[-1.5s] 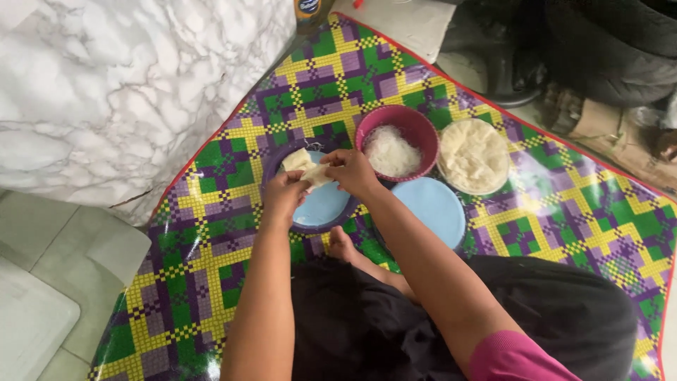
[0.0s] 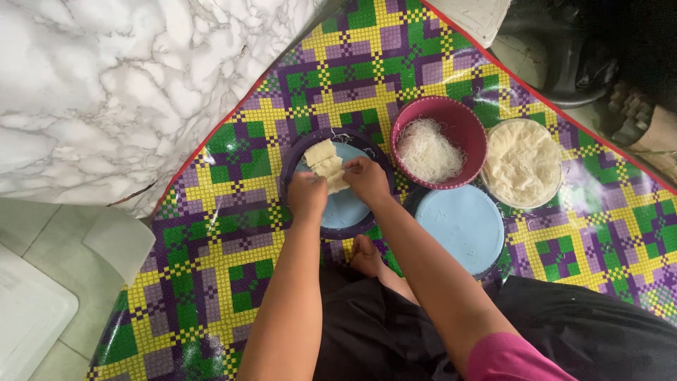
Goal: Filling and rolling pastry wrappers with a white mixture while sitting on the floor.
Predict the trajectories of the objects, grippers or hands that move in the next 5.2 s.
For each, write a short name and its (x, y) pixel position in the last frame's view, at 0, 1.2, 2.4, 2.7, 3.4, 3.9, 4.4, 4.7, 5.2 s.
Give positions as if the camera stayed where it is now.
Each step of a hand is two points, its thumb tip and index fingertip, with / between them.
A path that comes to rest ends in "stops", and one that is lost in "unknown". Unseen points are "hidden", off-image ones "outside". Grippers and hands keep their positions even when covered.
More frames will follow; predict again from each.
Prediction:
rolled pastry wrapper: (337, 182) (319, 191) stops
dark pink plastic colander bowl: (439, 142) (439, 142) (439, 142) (432, 146) (474, 233) (486, 248) (457, 228) stops
clump of white noodle filling: (428, 151) (428, 151) (428, 151) (426, 155) (474, 245) (489, 261) (468, 240) (463, 238) (472, 242)
left hand: (321, 181)/(314, 177) (505, 234)/(481, 208) (418, 186)/(389, 176) (413, 167)/(381, 166) (447, 264)/(422, 257) (447, 264)/(437, 270) (474, 218)/(438, 205) (469, 211)/(436, 207) (494, 208)/(464, 208)
right hand: (344, 176)/(346, 169) (542, 247)/(507, 209) (469, 174)/(471, 162) (457, 167)/(461, 156) (515, 251)/(518, 228) (531, 243)/(531, 227) (484, 201)/(474, 197) (478, 200)/(465, 204) (478, 202)/(460, 210)

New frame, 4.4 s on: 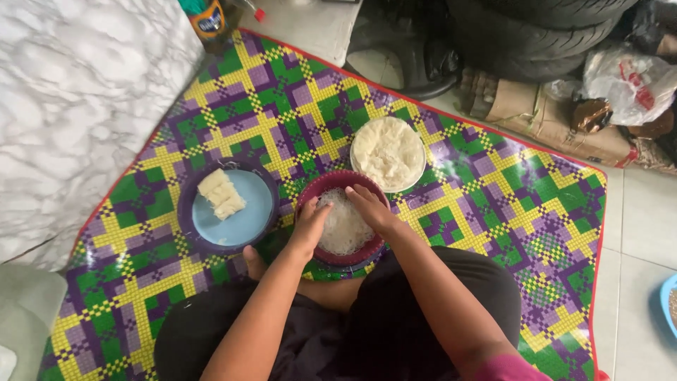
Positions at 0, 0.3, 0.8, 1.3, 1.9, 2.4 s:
clump of white noodle filling: (343, 223) (340, 221) (338, 222) (335, 222) stops
left hand: (331, 202)/(316, 199) (331, 198)/(320, 202) (332, 190)/(330, 197) (326, 193)/(328, 192) (314, 184)/(328, 195) (329, 204)/(327, 204)
right hand: (345, 188)/(355, 187) (342, 188)/(350, 195) (338, 189)/(344, 201) (330, 226)/(335, 215) (337, 204)/(332, 199) (346, 213)/(350, 205)

